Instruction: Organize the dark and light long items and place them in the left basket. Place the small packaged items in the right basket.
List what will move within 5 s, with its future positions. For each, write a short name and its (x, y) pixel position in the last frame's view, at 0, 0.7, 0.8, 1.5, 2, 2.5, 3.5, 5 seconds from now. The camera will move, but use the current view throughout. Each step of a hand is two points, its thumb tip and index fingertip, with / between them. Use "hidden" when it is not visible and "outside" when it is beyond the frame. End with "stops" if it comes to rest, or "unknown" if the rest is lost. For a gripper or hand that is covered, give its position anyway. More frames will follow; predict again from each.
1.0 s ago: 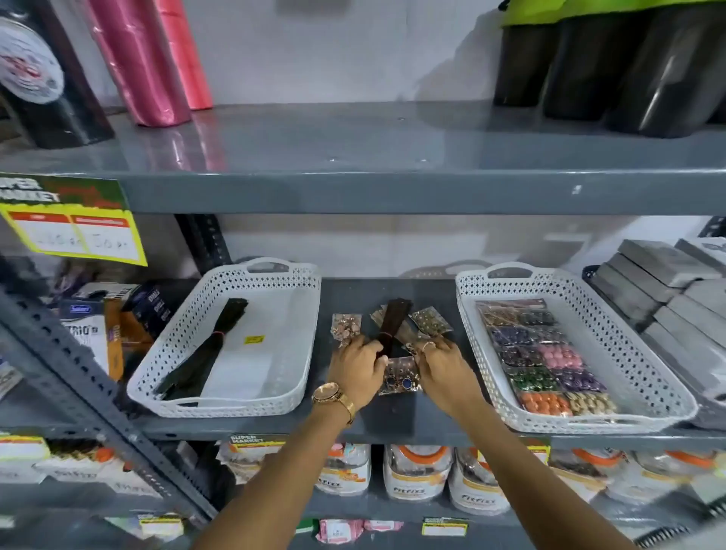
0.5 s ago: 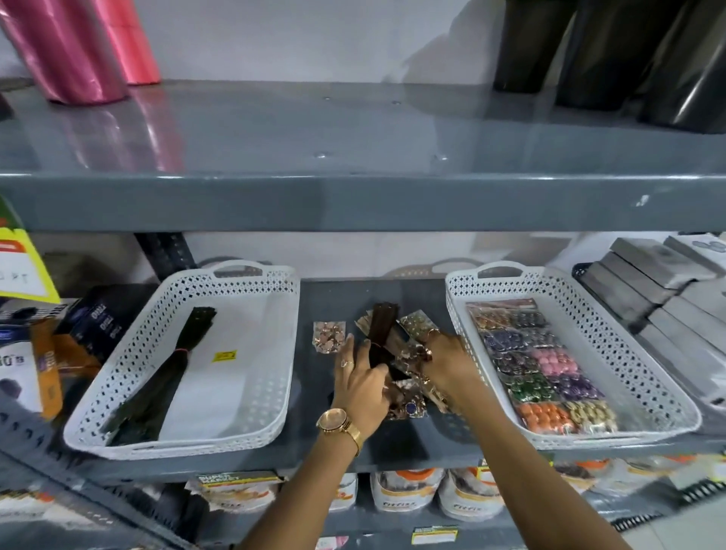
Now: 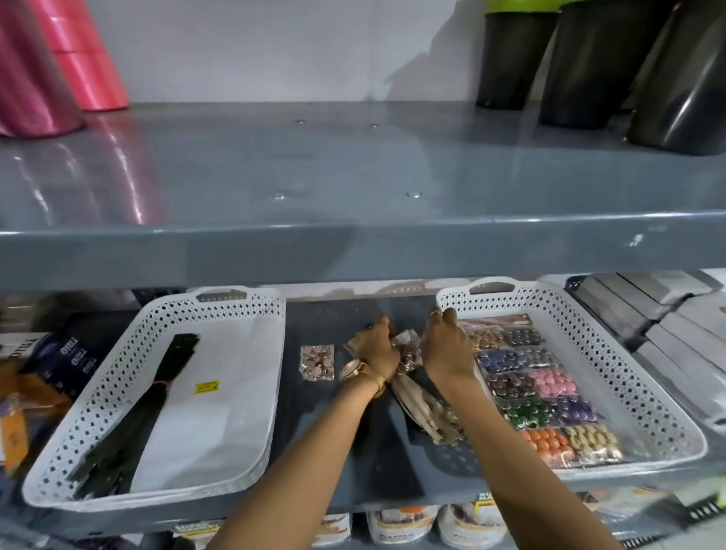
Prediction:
dark brown zipper bundle: (365, 378) (359, 394) (361, 395) (281, 368) (326, 374) (327, 366) (314, 407) (314, 407)
beige zipper bundle: (417, 403) (386, 394) (387, 408) (294, 405) (342, 410) (352, 411) (356, 385) (356, 385)
small packet of pale pink beads: (318, 362) (318, 362) (318, 362) (380, 379) (437, 395) stops
silvery packet of blue-stone ornaments: (407, 350) (418, 361) (418, 361) (418, 361) (418, 361) (418, 361) (413, 357) (554, 440)
left hand: (401, 339)/(393, 337) (374, 383)/(364, 392) (373, 370)/(375, 388) (307, 341)/(286, 329) (344, 352)/(329, 331) (338, 355)/(317, 340) (416, 352)/(411, 357) (521, 376)/(515, 360)
right hand: (437, 342)/(432, 319) (397, 409)/(406, 401) (384, 414)/(391, 412) (302, 384)/(299, 345) (415, 408)/(426, 377) (368, 408)/(365, 390) (428, 356)/(428, 341) (577, 369)/(574, 370)

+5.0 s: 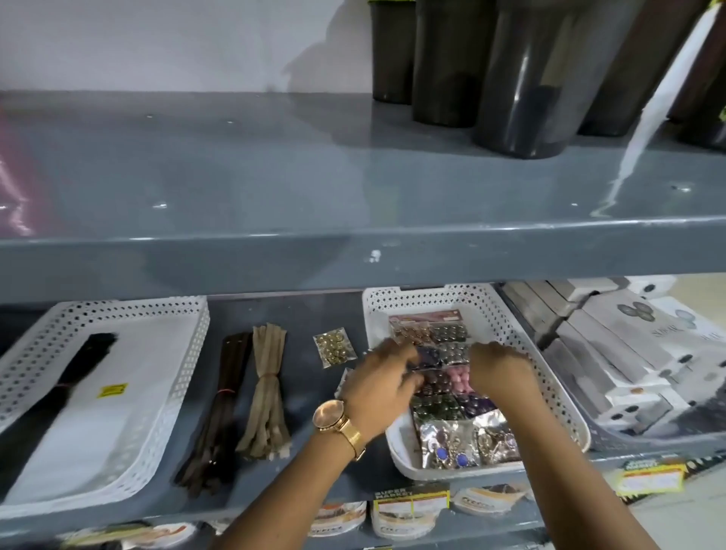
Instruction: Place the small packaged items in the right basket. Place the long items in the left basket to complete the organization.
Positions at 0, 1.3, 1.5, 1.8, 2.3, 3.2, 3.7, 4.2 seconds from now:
dark brown zipper bundle: (221, 411) (221, 411) (221, 411) (221, 411) (214, 411) (182, 354) (119, 382) (122, 384)
beige zipper bundle: (267, 391) (267, 391) (267, 391) (267, 391) (264, 358) (240, 369) (139, 378) (154, 372)
small packet of pale pink beads: (344, 382) (372, 325) (429, 364) (448, 400) stops
small packet of gold beads: (335, 347) (446, 325) (478, 374) (486, 401) (485, 399) (485, 399) hidden hidden
left hand: (417, 376)/(415, 360) (390, 334)/(382, 325) (431, 373)/(430, 352) (436, 401)/(432, 388) (273, 393)/(260, 372) (160, 368)/(155, 340) (84, 407)/(97, 395) (85, 414)/(96, 406)
right hand: (483, 367)/(483, 367) (447, 312)/(449, 313) (482, 366)/(481, 363) (492, 383)/(493, 384) (329, 359)/(331, 361) (230, 367)/(221, 342) (90, 429)/(107, 409) (106, 435)/(126, 393)

